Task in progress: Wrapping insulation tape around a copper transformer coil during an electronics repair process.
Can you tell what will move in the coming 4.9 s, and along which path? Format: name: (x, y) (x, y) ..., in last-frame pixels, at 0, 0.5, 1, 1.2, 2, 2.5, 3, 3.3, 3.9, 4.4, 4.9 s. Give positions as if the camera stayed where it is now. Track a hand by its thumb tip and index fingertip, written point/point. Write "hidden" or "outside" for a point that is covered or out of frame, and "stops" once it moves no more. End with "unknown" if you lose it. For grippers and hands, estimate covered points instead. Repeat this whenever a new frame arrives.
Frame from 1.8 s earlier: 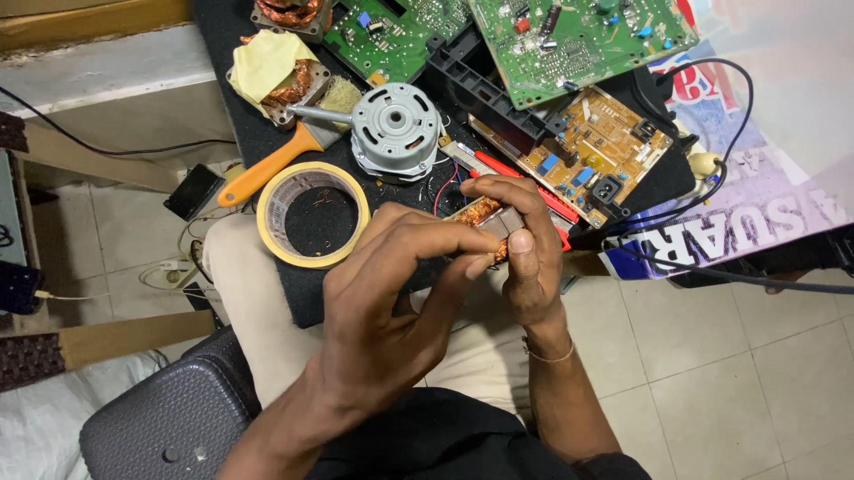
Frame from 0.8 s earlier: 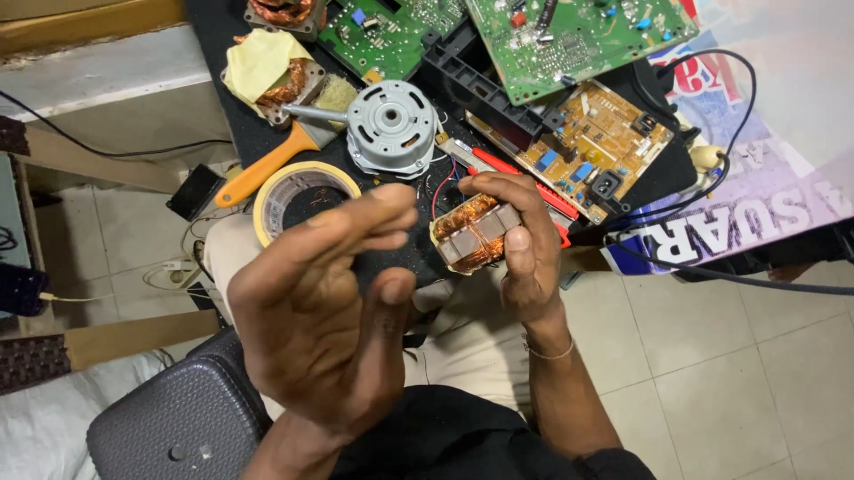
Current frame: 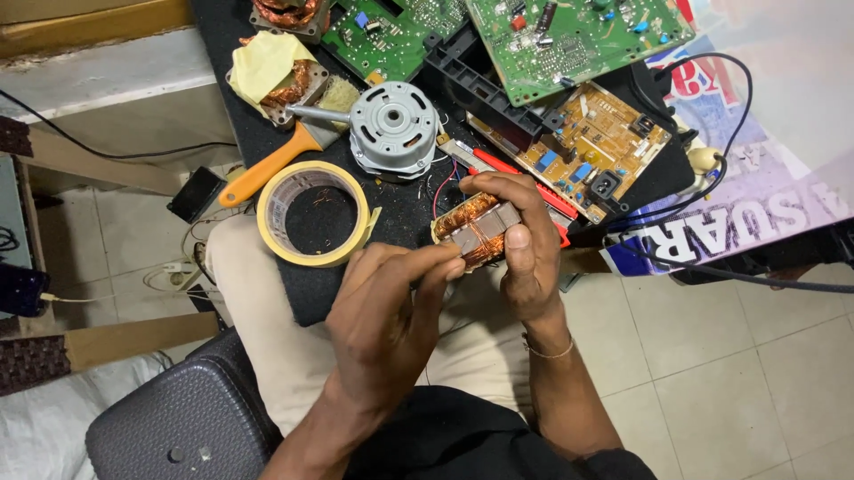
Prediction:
copper-wound coil with steel core: (476, 232) (478, 230) (478, 230) (479, 229) (484, 227) (490, 219) (496, 225) (486, 228) (480, 230) (475, 230) (471, 227)
left hand: (451, 265)/(450, 250) (442, 258)/(448, 254) (461, 246)/(457, 246) (436, 263)/(463, 246) (484, 243)/(485, 223) (497, 232)/(512, 225) (496, 208)/(484, 221) (478, 161)/(481, 169) (479, 151)/(490, 152) (439, 206)/(450, 206) (392, 213)/(397, 184)

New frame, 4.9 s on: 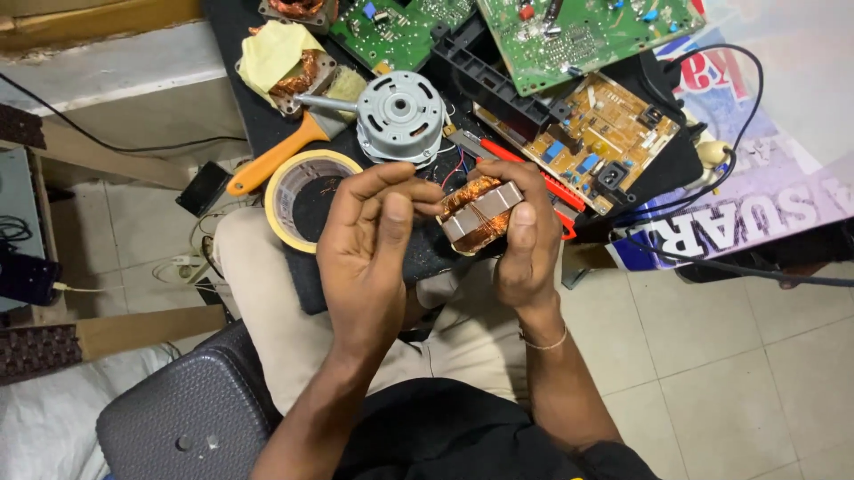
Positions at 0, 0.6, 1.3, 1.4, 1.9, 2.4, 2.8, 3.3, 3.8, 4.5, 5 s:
copper-wound coil with steel core: (479, 215) (483, 214) (489, 213) (491, 213) (491, 213) (496, 219) (504, 215) (492, 214) stops
left hand: (401, 198)/(406, 171) (462, 245)/(471, 238) (465, 227)/(465, 227) (463, 228)/(469, 220) (492, 215)/(490, 203) (507, 204)/(517, 187) (500, 181)/(495, 192) (489, 148)/(489, 154) (510, 186)/(514, 171) (460, 217)/(480, 191) (462, 215)/(480, 191)

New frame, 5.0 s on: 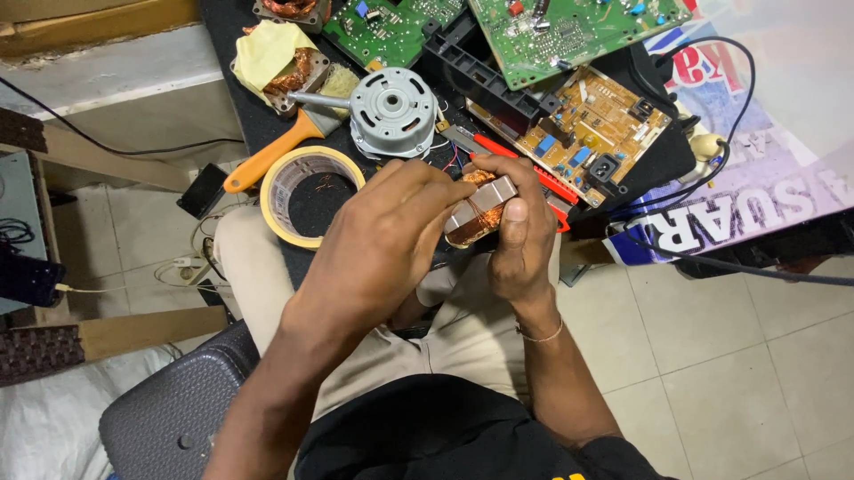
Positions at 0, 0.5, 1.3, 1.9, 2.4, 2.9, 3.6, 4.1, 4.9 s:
left hand: (452, 208)/(469, 184) (432, 154)/(439, 150) (454, 188)/(432, 163) (440, 206)/(454, 207) (460, 212)/(456, 209) (446, 211)/(449, 214) (458, 225)/(469, 224) (465, 233)/(493, 228) (443, 229)/(466, 208)

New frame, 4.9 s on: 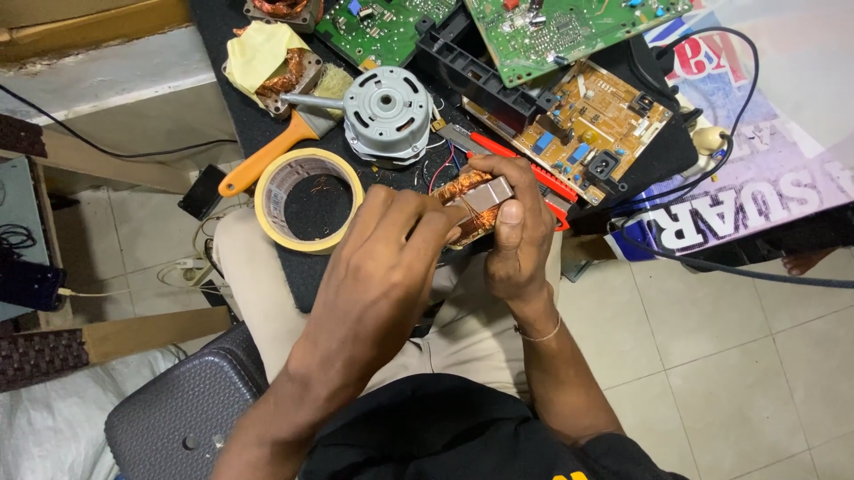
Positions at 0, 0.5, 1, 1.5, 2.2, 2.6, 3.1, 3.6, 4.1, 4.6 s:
left hand: (438, 231)/(462, 209) (443, 225)/(452, 215) (460, 211)/(459, 224) (453, 200)/(458, 198) (459, 204)/(453, 210) (466, 200)/(457, 205) (456, 225)/(469, 207) (462, 212)/(470, 203) (467, 217)/(457, 225) (468, 218)/(461, 210)

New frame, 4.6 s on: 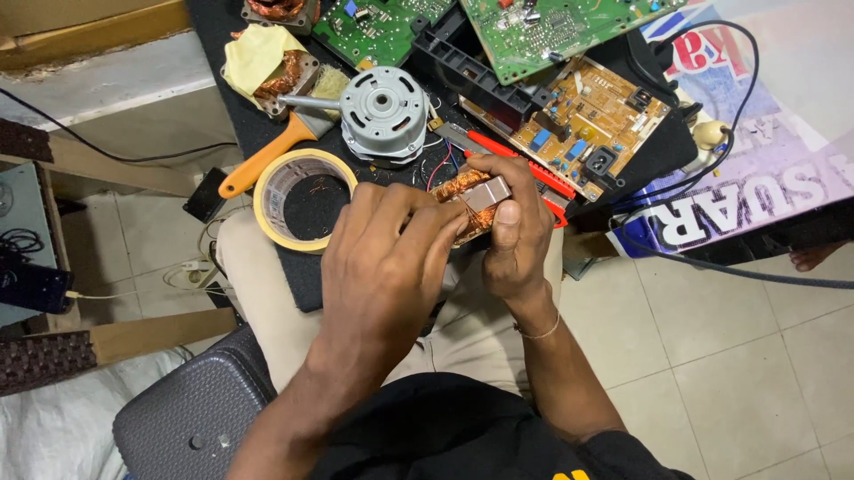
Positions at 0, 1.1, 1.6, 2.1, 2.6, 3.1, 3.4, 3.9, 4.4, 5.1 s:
left hand: (464, 216)/(456, 207) (463, 210)/(448, 219) (463, 201)/(458, 202) (471, 202)/(468, 191) (476, 191)/(464, 197) (466, 180)/(460, 180) (448, 176)/(454, 183) (399, 150)/(404, 153) (410, 174)/(415, 167) (439, 246)/(445, 242)

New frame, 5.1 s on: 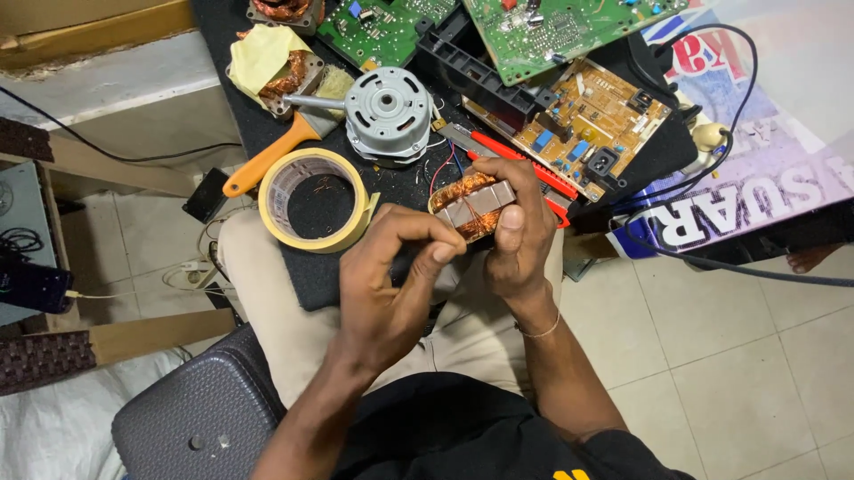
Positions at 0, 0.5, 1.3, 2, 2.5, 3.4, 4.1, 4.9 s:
left hand: (448, 243)/(453, 240) (433, 247)/(440, 235) (451, 243)/(444, 248) (452, 229)/(450, 225) (445, 219)/(447, 214) (468, 211)/(466, 224) (471, 213)/(476, 203) (476, 211)/(484, 188)

